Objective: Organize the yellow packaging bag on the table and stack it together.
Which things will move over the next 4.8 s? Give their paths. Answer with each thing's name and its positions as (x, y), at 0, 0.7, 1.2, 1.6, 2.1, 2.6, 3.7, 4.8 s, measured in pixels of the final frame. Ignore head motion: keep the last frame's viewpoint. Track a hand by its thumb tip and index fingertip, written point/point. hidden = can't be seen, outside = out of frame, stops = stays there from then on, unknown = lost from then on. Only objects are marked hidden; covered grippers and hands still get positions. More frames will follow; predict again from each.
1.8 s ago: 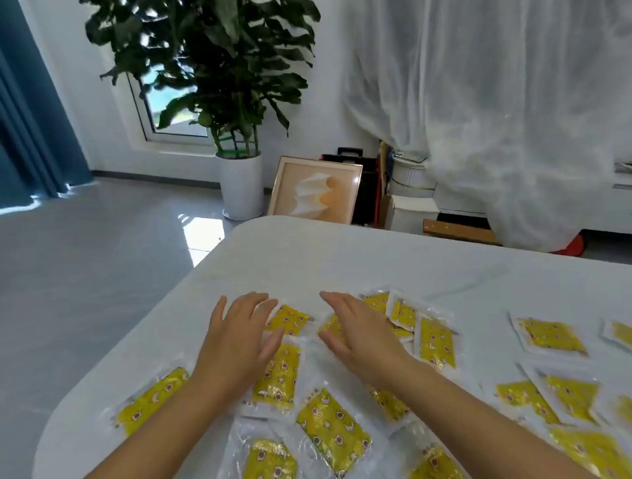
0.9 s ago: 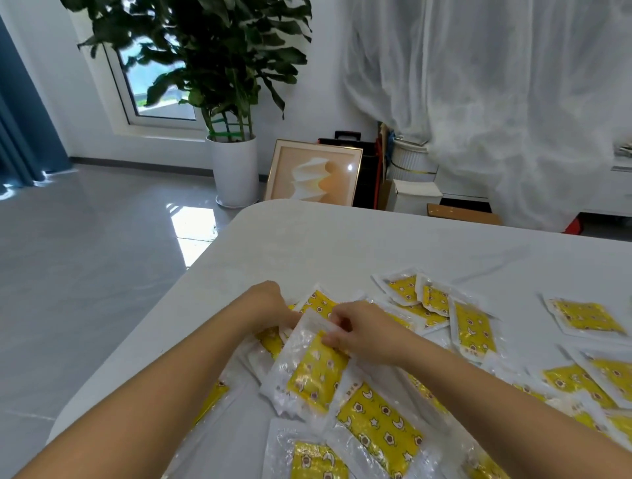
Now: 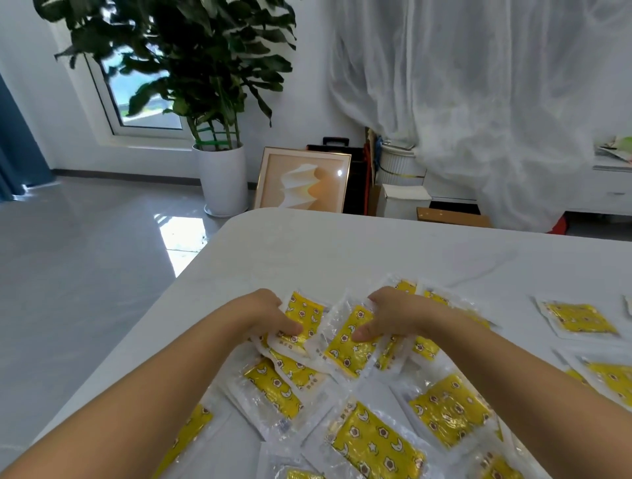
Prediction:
yellow patterned packet: (352, 341) (375, 252) (383, 233) stops
yellow patterned packet: (301, 318) (308, 246) (343, 235) stops
yellow patterned packet: (294, 368) (329, 268) (351, 249) (339, 250) stops
yellow patterned packet: (390, 351) (374, 261) (377, 244) (374, 244) hidden hidden hidden hidden
yellow patterned packet: (183, 437) (183, 437) (183, 437) (183, 437) (183, 437) (170, 432) (311, 377) (272, 426)
yellow patterned packet: (274, 388) (274, 388) (274, 388) (274, 388) (267, 381) (273, 368) (357, 324) (369, 382)
left hand: (305, 329)/(281, 317) (306, 261)/(309, 257) (334, 241)/(337, 241) (302, 297)/(308, 297) (227, 395)/(224, 340) (223, 385)/(226, 321) (321, 396)/(296, 356) (276, 467)/(272, 413)
right hand: (349, 334)/(367, 299) (391, 259)/(386, 261) (390, 250)/(390, 244) (372, 293)/(363, 270) (257, 414)/(269, 335) (264, 397)/(289, 329) (349, 324)/(346, 305) (361, 390)/(391, 377)

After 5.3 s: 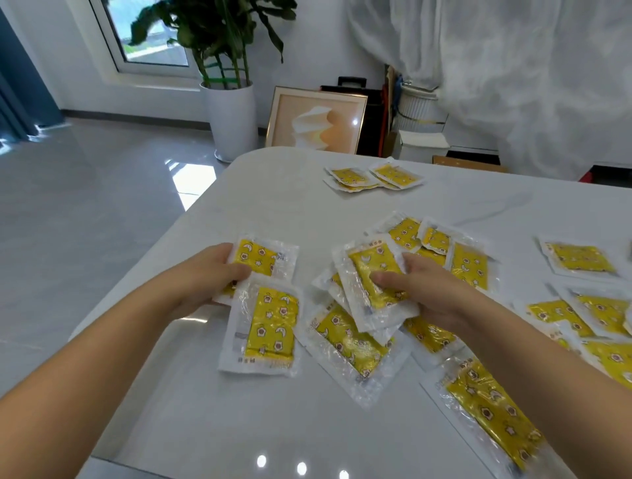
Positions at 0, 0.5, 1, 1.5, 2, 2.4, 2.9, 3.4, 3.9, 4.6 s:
yellow patterned packet: (255, 260) (262, 268) (268, 238) (331, 172) (352, 190) stops
yellow patterned packet: (378, 275) (361, 324) (361, 259) (427, 182) (414, 183) stops
yellow patterned packet: (354, 339) (334, 362) (325, 290) (402, 184) (398, 196) (398, 196) hidden hidden hidden hidden
yellow patterned packet: (273, 323) (280, 329) (290, 274) (369, 179) (372, 186) stops
yellow patterned packet: (405, 233) (405, 233) (405, 233) (405, 233) (405, 233) (405, 233) (414, 229) (397, 218) (410, 261) (420, 255)
yellow patterned packet: (436, 240) (436, 240) (436, 240) (436, 240) (436, 240) (436, 240) (438, 234) (503, 199) (479, 260) (474, 261)
yellow patterned packet: (421, 266) (421, 266) (421, 266) (421, 266) (421, 266) (421, 266) (421, 266) (421, 266) (421, 266) (407, 276)
yellow patterned packet: (469, 266) (469, 266) (469, 266) (469, 266) (469, 266) (469, 266) (469, 266) (469, 266) (469, 266) (484, 291)
left hand: (249, 272)/(258, 269) (273, 292)/(262, 275) (267, 244)/(277, 255) (350, 193)/(346, 177) (358, 207)/(362, 209) (412, 238)/(373, 221) (397, 230)/(392, 229) (362, 212)/(358, 211) (386, 243)/(380, 226) (435, 274)/(398, 237)
right hand: (367, 276)/(368, 273) (352, 326)/(383, 311) (348, 260)/(352, 255) (422, 181)/(425, 182) (420, 198)/(417, 196) (424, 250)/(430, 224) (425, 243)/(442, 222) (492, 194)/(503, 177) (466, 272)/(477, 262) (468, 274)/(476, 252)

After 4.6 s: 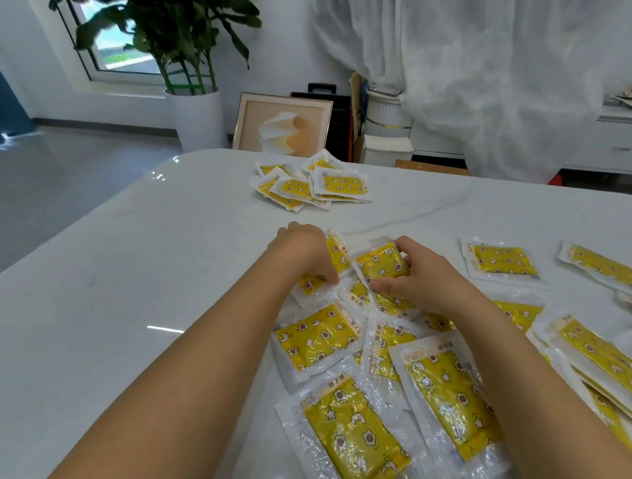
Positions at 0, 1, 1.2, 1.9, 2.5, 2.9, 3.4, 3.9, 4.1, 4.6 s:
yellow patterned packet: (331, 259) (333, 221) (330, 217) (372, 212) stops
yellow patterned packet: (382, 265) (417, 224) (418, 209) (392, 184) stops
yellow patterned packet: (314, 282) hidden hidden (341, 217) stops
yellow patterned packet: (387, 298) (380, 232) (384, 208) (408, 202) stops
yellow patterned packet: (316, 336) (316, 336) (316, 336) (316, 336) (306, 316) (275, 313) (262, 272) hidden hidden hidden
yellow patterned packet: (355, 430) (355, 430) (355, 430) (355, 430) (355, 436) (340, 404) (294, 315) (252, 351) (254, 356) (255, 367)
yellow patterned packet: (392, 351) (392, 351) (392, 351) (392, 351) (392, 351) (392, 351) (392, 351) (392, 351) (359, 360) (372, 368)
left hand: (339, 280)/(308, 240) (337, 203)/(310, 199) (325, 215)/(309, 201) (328, 251)/(322, 234) (319, 344)/(286, 316) (277, 317)/(262, 316) (280, 284)/(283, 297) (239, 335)/(227, 350) (243, 340)/(230, 353) (243, 352)/(235, 358)
right hand: (365, 279)/(380, 254) (410, 222)/(413, 218) (410, 207)/(414, 201) (400, 248)/(393, 224) (336, 446)/(325, 338) (316, 366)/(326, 345) (305, 280)/(314, 280) (366, 387)/(318, 324) (423, 408)/(355, 350) (377, 354)/(365, 349)

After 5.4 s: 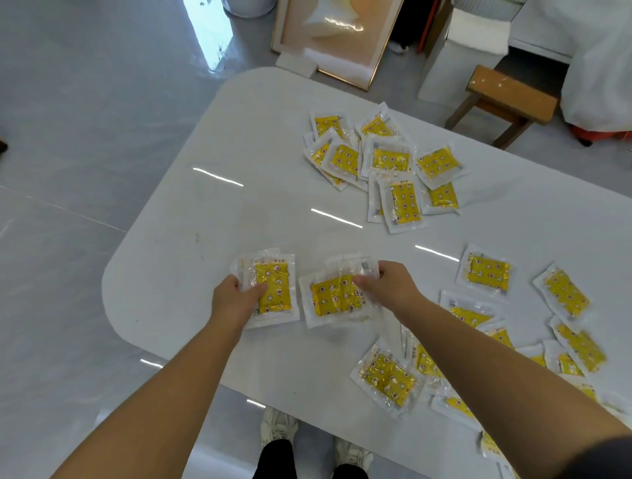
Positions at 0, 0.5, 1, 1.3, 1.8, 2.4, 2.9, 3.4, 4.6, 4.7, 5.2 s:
yellow patterned packet: (255, 262) (224, 222) (204, 153) (227, 116) hidden hidden hidden hidden hidden hidden hidden
yellow patterned packet: (273, 286) (241, 246) (206, 176) (227, 134) (259, 119) stops
yellow patterned packet: (337, 294) (296, 241) (275, 181) (278, 144) (294, 124) stops
yellow patterned packet: (387, 377) (387, 377) (387, 377) (387, 377) (387, 377) (387, 377) (387, 377) (387, 377) (385, 379) (389, 372) (433, 350)
yellow patterned packet: hidden hidden hidden hidden hidden (440, 361) (440, 361) (440, 361) (434, 346) (442, 341) (457, 320)
left hand: (265, 282)/(252, 286) (231, 240)/(219, 242) (194, 165)/(188, 162) (217, 120)/(209, 116) (231, 114)/(235, 116) (221, 200)/(224, 195) (250, 269)/(252, 266) (326, 331)/(330, 328) (374, 362)/(372, 355) (380, 356)/(377, 348) (410, 324)/(418, 315)
right hand: (353, 276)/(362, 282) (319, 240)/(324, 235) (285, 185)/(299, 185) (280, 146)/(296, 154) (275, 151)/(275, 151) (266, 216)/(260, 219) (304, 295)/(299, 295) (385, 347)/(378, 345) (444, 348)/(436, 335) (453, 342)/(445, 332) (469, 318)/(466, 307)

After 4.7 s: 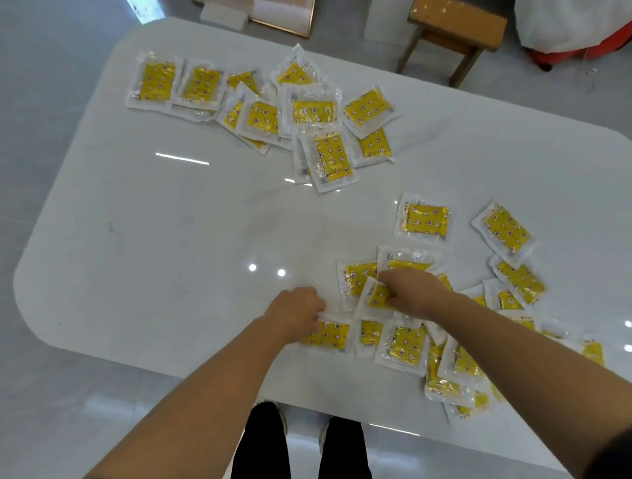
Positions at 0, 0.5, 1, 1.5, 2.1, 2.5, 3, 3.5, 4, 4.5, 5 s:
yellow patterned packet: (327, 335) (371, 306) (330, 288) (338, 276) (379, 169) (375, 124) stops
yellow patterned packet: (359, 278) (371, 274) (315, 260) (317, 255) (353, 152) (351, 133) stops
yellow patterned packet: (380, 296) (397, 273) (403, 254) (429, 258) (434, 181) (414, 129) stops
yellow patterned packet: (407, 267) (406, 261) (405, 255) (403, 249) (415, 169) hidden hidden hidden hidden hidden hidden
yellow patterned packet: (407, 344) (407, 344) (407, 344) (407, 344) (407, 344) (407, 344) (407, 344) (407, 344) (405, 336) (370, 311) (327, 282)
yellow patterned packet: (370, 333) (370, 333) (370, 333) (370, 333) (370, 333) (370, 333) (370, 333) (375, 348) (380, 364) (356, 343) (341, 309)
yellow patterned packet: hidden hidden (435, 306) (435, 306) (435, 306) (435, 306) (435, 306) (435, 306) (433, 312) (431, 314) (389, 292)
left hand: (318, 320)/(317, 313) (346, 284)/(355, 274) (314, 280)/(312, 263) (334, 271)/(322, 268) (374, 161)/(361, 161) (342, 172)/(339, 173) (344, 269)/(347, 268) (401, 324)/(385, 281) (396, 316)/(380, 306) (352, 300)/(348, 295) (305, 285)/(304, 260)
right hand: (389, 295)/(382, 287) (406, 269)/(404, 259) (401, 250)/(412, 237) (429, 251)/(426, 244) (444, 177)/(444, 169) (411, 170)/(409, 174) (421, 254)/(418, 245) (426, 299)/(410, 274) (430, 297)/(420, 276) (417, 295)/(414, 284) (407, 271)/(418, 276)

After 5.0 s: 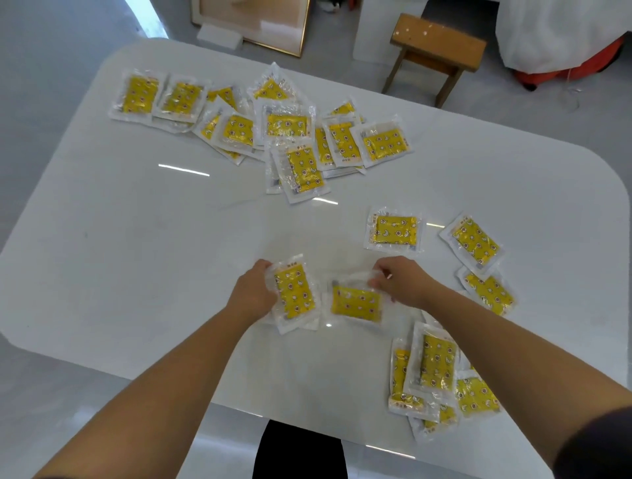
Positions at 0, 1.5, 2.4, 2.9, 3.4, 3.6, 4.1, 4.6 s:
yellow patterned packet: (294, 290) (290, 217) (377, 151) stops
yellow patterned packet: (308, 318) (314, 206) (398, 129) stops
yellow patterned packet: (357, 302) (372, 216) (427, 158) stops
yellow patterned packet: (437, 362) (437, 362) (437, 362) (437, 362) (435, 373) (447, 368) (469, 356) (472, 347)
yellow patterned packet: (404, 380) (404, 380) (404, 380) (404, 380) (405, 378) (408, 377) (418, 382) (402, 390)
left hand: (270, 293)/(273, 268) (288, 208)/(282, 199) (343, 241)/(341, 236) (370, 353)/(369, 342) (390, 368)/(387, 356) (398, 365)/(393, 348) (421, 385)/(413, 340) (413, 385)/(412, 366)
right hand: (371, 280)/(382, 285) (373, 210)/(381, 209) (403, 238)/(403, 234) (424, 341)/(404, 317) (446, 351)/(418, 334) (466, 350)/(442, 344) (492, 357)/(490, 354) (492, 342)/(498, 348)

